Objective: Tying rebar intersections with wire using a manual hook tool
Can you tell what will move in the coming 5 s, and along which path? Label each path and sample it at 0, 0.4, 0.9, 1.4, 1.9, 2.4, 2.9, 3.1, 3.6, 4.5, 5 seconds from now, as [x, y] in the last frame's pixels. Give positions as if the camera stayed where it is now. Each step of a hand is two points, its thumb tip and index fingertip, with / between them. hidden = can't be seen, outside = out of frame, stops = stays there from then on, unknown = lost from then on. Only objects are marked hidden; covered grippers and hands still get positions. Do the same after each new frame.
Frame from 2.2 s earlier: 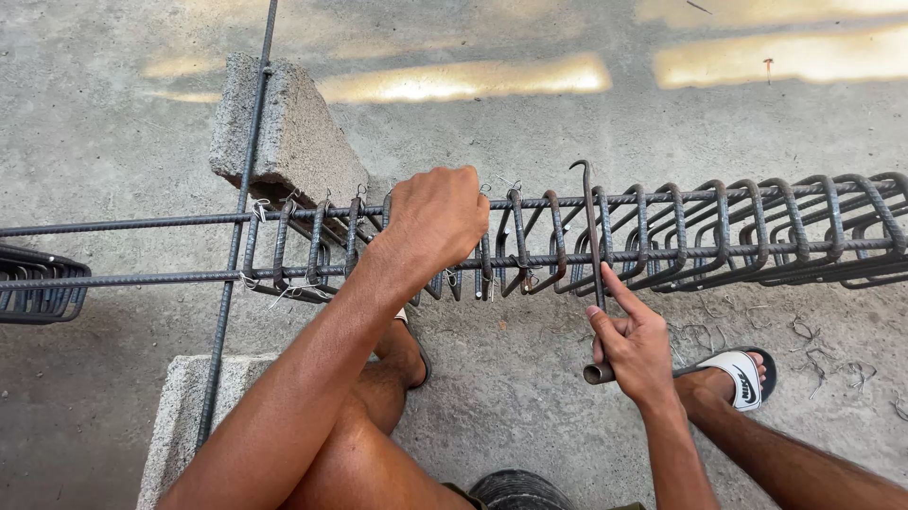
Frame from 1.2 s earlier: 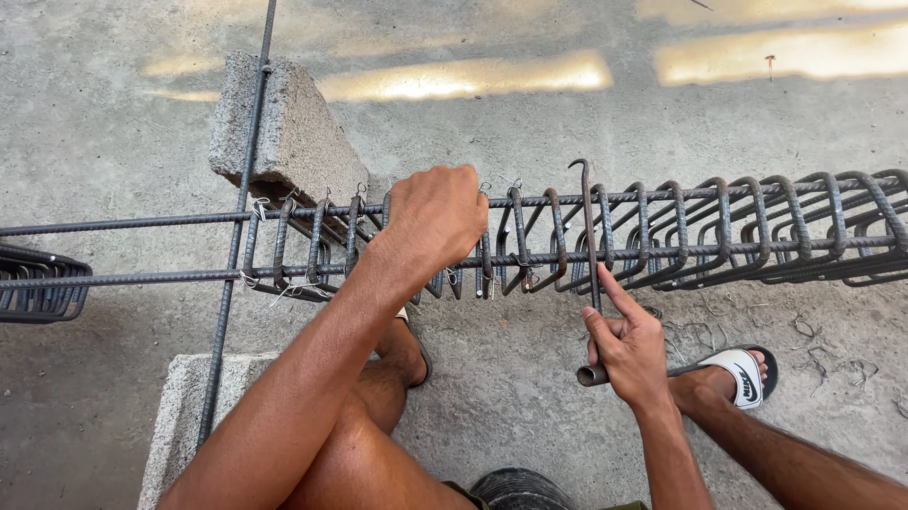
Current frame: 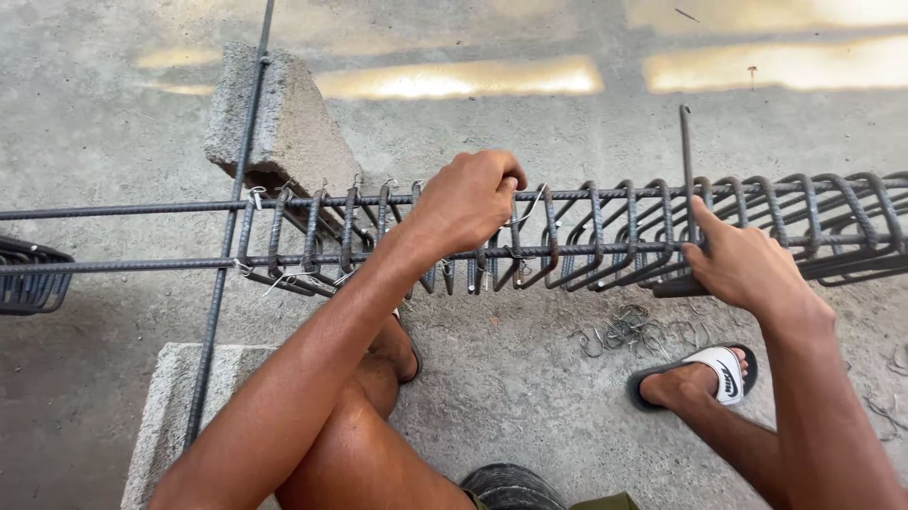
folded piece of tie wire: [531, 204] [554, 244] [593, 257] [647, 220] [636, 219] [646, 289] [652, 280] [650, 268] [646, 288] [623, 308] [639, 300]
left hand: [510, 184]/[519, 192] [549, 221]/[568, 211] [595, 238]/[602, 262] [654, 203]/[640, 251] [636, 205]/[603, 253] [649, 287]/[608, 331] [656, 270]/[633, 326] [650, 248]/[599, 282] [651, 275]/[589, 309] [623, 286]/[587, 321] [636, 273]/[585, 297]
right hand: [689, 248]/[698, 202] [650, 248]/[643, 188] [609, 264]/[618, 272] [657, 195]/[639, 238] [653, 212]/[649, 283] [648, 280]/[692, 334] [669, 278]/[716, 311] [661, 263]/[652, 328] [653, 297]/[693, 337] [637, 323]/[617, 346] [661, 316]/[645, 350]

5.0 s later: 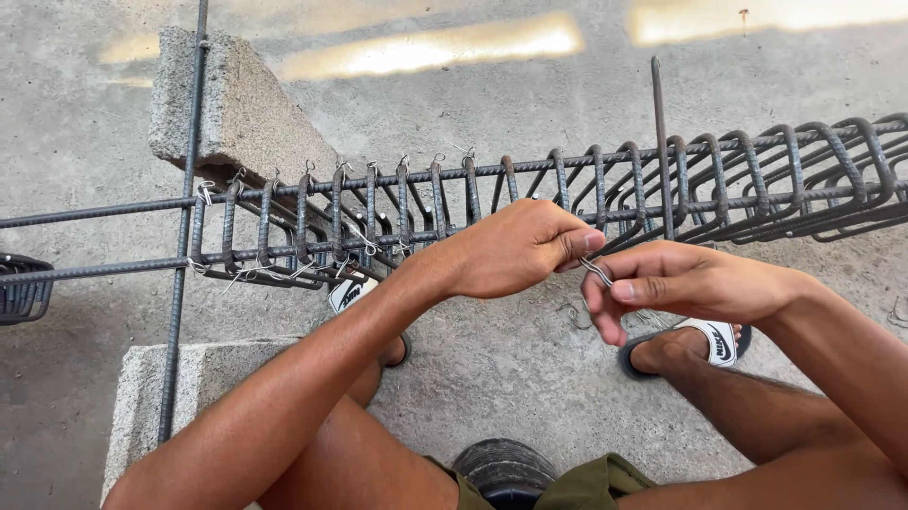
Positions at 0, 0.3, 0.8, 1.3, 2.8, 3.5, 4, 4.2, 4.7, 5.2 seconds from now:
folded piece of tie wire: [597, 272] [606, 282] [591, 235] [590, 251] [603, 245] [612, 295] [605, 270] [607, 240] [616, 216] [604, 218]
left hand: [594, 243]/[543, 272] [604, 238]/[552, 278] [590, 202]/[555, 251] [591, 227]/[557, 267] [582, 233]/[544, 273] [602, 285]/[561, 315] [588, 248]/[579, 299] [582, 224]/[570, 267] [597, 202]/[557, 255] [588, 205]/[561, 254]
right hand: [619, 287]/[606, 323] [623, 310]/[627, 343] [608, 259]/[604, 238] [643, 264]/[602, 250] [662, 255]/[665, 244] [632, 299]/[653, 284] [633, 280]/[651, 265] [642, 257]/[645, 244] [659, 214]/[653, 220] [628, 232]/[636, 218]

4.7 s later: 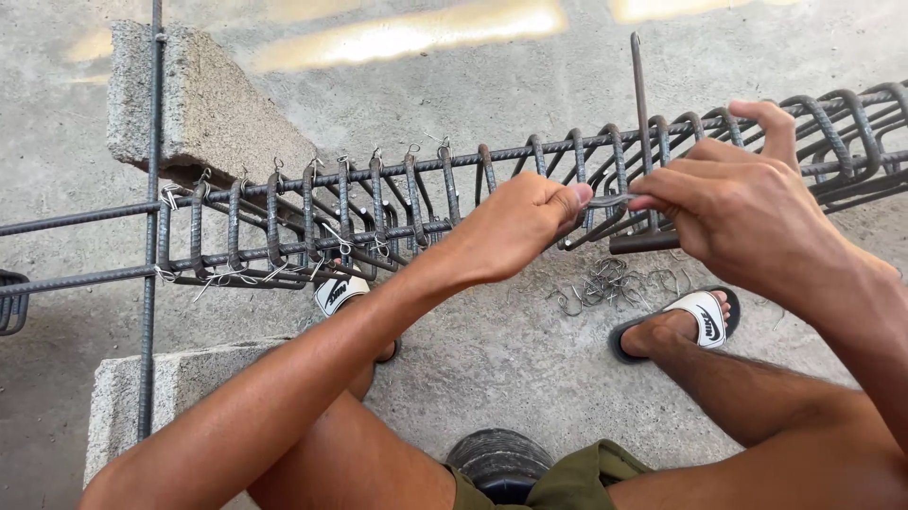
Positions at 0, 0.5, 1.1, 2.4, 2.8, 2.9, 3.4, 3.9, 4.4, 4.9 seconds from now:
folded piece of tie wire: [609, 201] [596, 203] [587, 193] [545, 150] [590, 207] [588, 207] [590, 138] [534, 157] [511, 194] [504, 174]
left hand: [588, 187]/[548, 244] [579, 190]/[552, 242] [575, 175]/[558, 234] [516, 156]/[481, 201] [558, 198]/[547, 236] [562, 201]/[558, 226] [549, 107]/[564, 102] [484, 97]/[479, 113] [473, 154]/[472, 160] [476, 152]/[491, 156]
right hand: [653, 198]/[647, 204] [622, 218]/[629, 202] [623, 178]/[630, 198] [702, 173]/[696, 133] [635, 210]/[605, 196] [636, 224]/[607, 209] [646, 152]/[645, 159] [603, 189]/[609, 179] [527, 196]/[537, 197] [529, 185]/[537, 191]

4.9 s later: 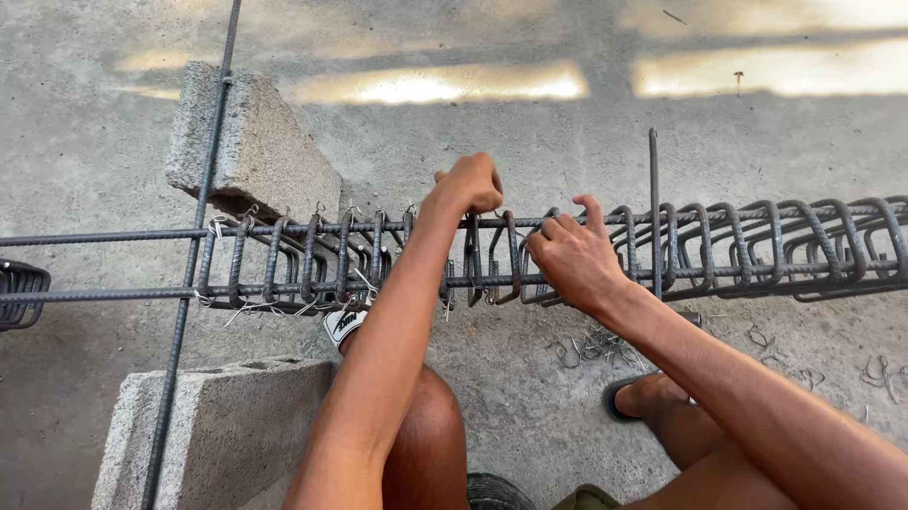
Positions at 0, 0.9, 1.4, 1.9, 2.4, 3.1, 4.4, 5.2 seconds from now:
metal rebar hook tool with T-handle: [655, 227] [655, 227] [655, 227] [655, 227] [655, 227] [655, 227] [659, 221] [672, 281]
folded piece of tie wire: [511, 224] [517, 214] [509, 213] [514, 208] [511, 199] [520, 221] [537, 204] [514, 203]
left hand: [486, 199]/[499, 204] [497, 175]/[517, 158] [496, 180]/[500, 189] [498, 176]/[502, 181] [518, 189]/[506, 196] [513, 220]/[500, 222] [528, 192]/[516, 212] [539, 192]/[513, 196]
right hand: [535, 239]/[542, 245] [549, 214]/[538, 215] [530, 215]/[541, 212] [545, 204]/[552, 204] [541, 186]/[530, 192] [542, 220]/[546, 217] [654, 283]/[689, 215] [742, 372]/[730, 297]

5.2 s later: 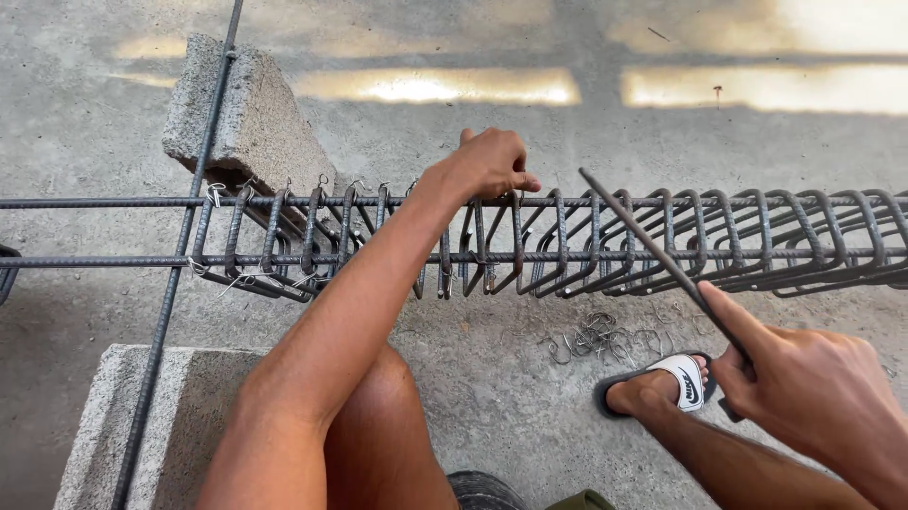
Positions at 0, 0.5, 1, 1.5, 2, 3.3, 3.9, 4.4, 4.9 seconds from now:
metal rebar hook tool with T-handle: [670, 266] [600, 304] [564, 286] [566, 276] [564, 273] [587, 293] [618, 297] [621, 300] [599, 296]
left hand: [540, 186]/[515, 189] [533, 204]/[517, 196] [528, 195]/[509, 198] [521, 188]/[526, 191] [527, 188]/[528, 189] [531, 177]/[532, 184] [526, 165]/[526, 175] [520, 169]/[517, 177] [523, 174]/[516, 181]
right hand: [732, 356]/[721, 286] [664, 430]/[631, 403] [602, 408]/[608, 300] [619, 392]/[593, 278] [617, 352]/[585, 277] [595, 403]/[611, 295] [685, 381]/[628, 298] [727, 349]/[637, 305] [701, 347]/[618, 306]

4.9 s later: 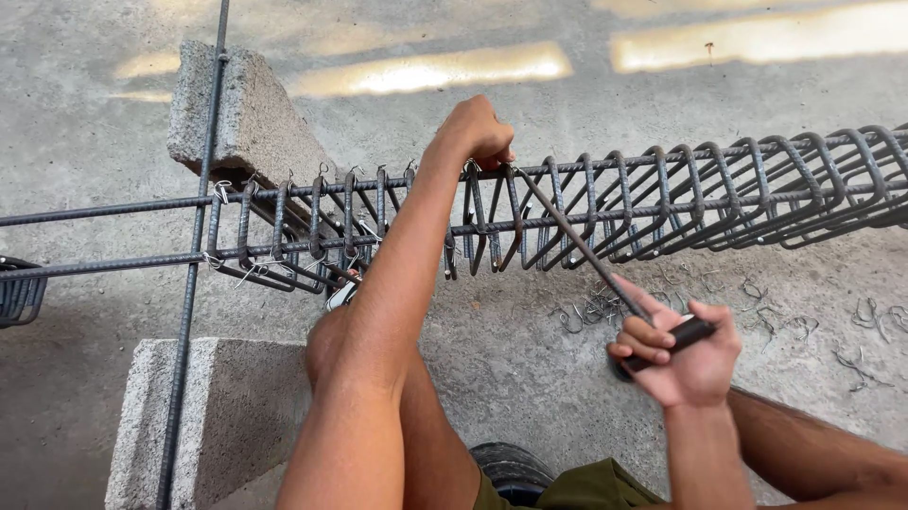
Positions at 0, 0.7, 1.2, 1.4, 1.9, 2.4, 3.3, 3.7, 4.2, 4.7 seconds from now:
metal rebar hook tool with T-handle: [589, 255] [661, 188] [642, 209] [648, 213] [593, 261] [548, 220] [528, 227] [557, 212] [574, 236] [622, 232]
left hand: [509, 149]/[503, 157] [518, 170]/[500, 155] [516, 160]/[518, 152] [503, 150]/[518, 148] [512, 167]/[506, 153] [489, 170]/[479, 163] [521, 169]/[510, 167] [516, 160]/[515, 161] [521, 162]/[517, 166] [532, 155]/[512, 166]
right hand: [694, 295]/[611, 267] [789, 228]/[763, 276] [751, 253]/[732, 291] [750, 256]/[727, 294] [614, 346]/[600, 269] [531, 307]/[549, 242] [507, 322]/[533, 251] [537, 301]/[562, 237] [582, 325]/[604, 245] [698, 344]/[653, 248]

